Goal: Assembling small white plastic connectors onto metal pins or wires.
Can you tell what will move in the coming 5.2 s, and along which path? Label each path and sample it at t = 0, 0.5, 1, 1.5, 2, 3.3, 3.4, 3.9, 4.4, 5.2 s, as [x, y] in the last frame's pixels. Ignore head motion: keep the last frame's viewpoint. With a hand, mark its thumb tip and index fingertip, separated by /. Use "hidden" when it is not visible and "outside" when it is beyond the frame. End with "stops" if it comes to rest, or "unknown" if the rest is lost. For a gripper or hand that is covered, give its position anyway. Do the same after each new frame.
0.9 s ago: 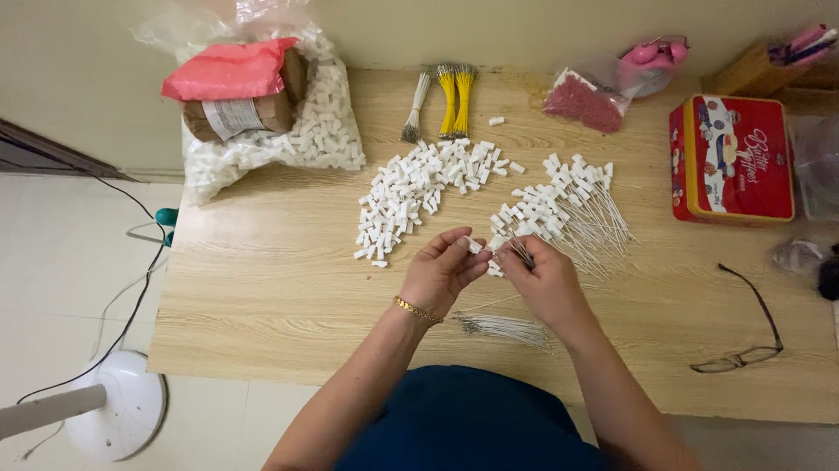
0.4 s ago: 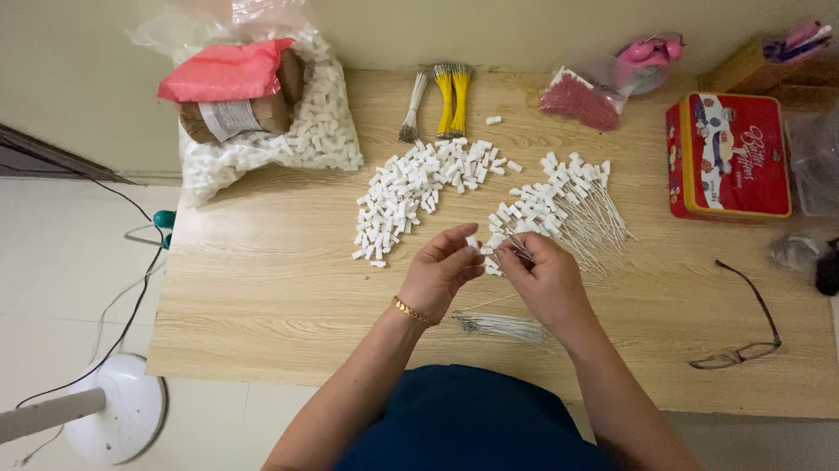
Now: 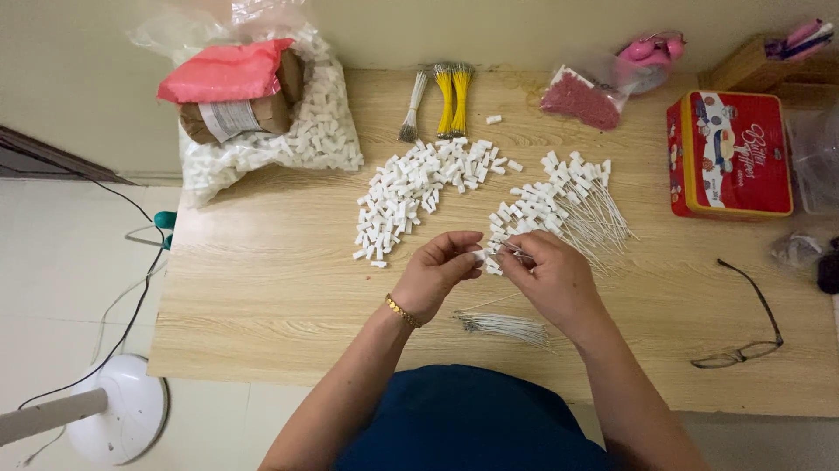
small white plastic connector: [379, 263] [379, 263] [379, 263] [379, 263] hidden hidden hidden [471, 244] [478, 248] [479, 253]
bunch of thin white wires: [516, 253] [516, 253] [508, 256] [507, 264] [524, 248] [513, 251] [510, 245] [513, 252] [509, 256] [494, 255]
left hand: [474, 257]/[477, 235] [462, 248]/[468, 239] [469, 251]/[475, 242] [472, 260]/[471, 249] [384, 270]/[388, 261] [467, 239]/[472, 241] [471, 240]/[476, 243] [457, 232]/[467, 233] [464, 235]/[468, 240] [469, 240]/[465, 249]
right hand: [502, 259]/[507, 255] [497, 261]/[503, 259] [495, 265]/[500, 262] [495, 268]/[498, 269] [519, 257]/[512, 240] [502, 257]/[499, 254] [500, 253]/[496, 249] [495, 262]/[499, 254] stops

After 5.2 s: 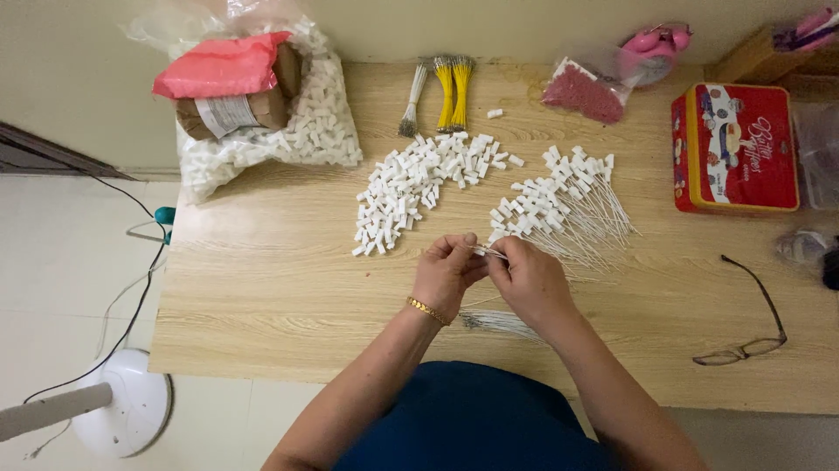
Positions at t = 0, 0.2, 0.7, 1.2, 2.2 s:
bunch of thin white wires: [496, 253] [495, 255] [524, 255] [527, 249] [516, 253]
left hand: [470, 238]/[466, 247] [468, 240]/[465, 249] [424, 249]/[416, 239] [393, 247]/[385, 238] [482, 250]/[485, 248]
right hand: [493, 261]/[497, 259] [489, 265]/[495, 261] [517, 261]/[516, 260] [519, 253]/[525, 246] [501, 261]/[502, 253]

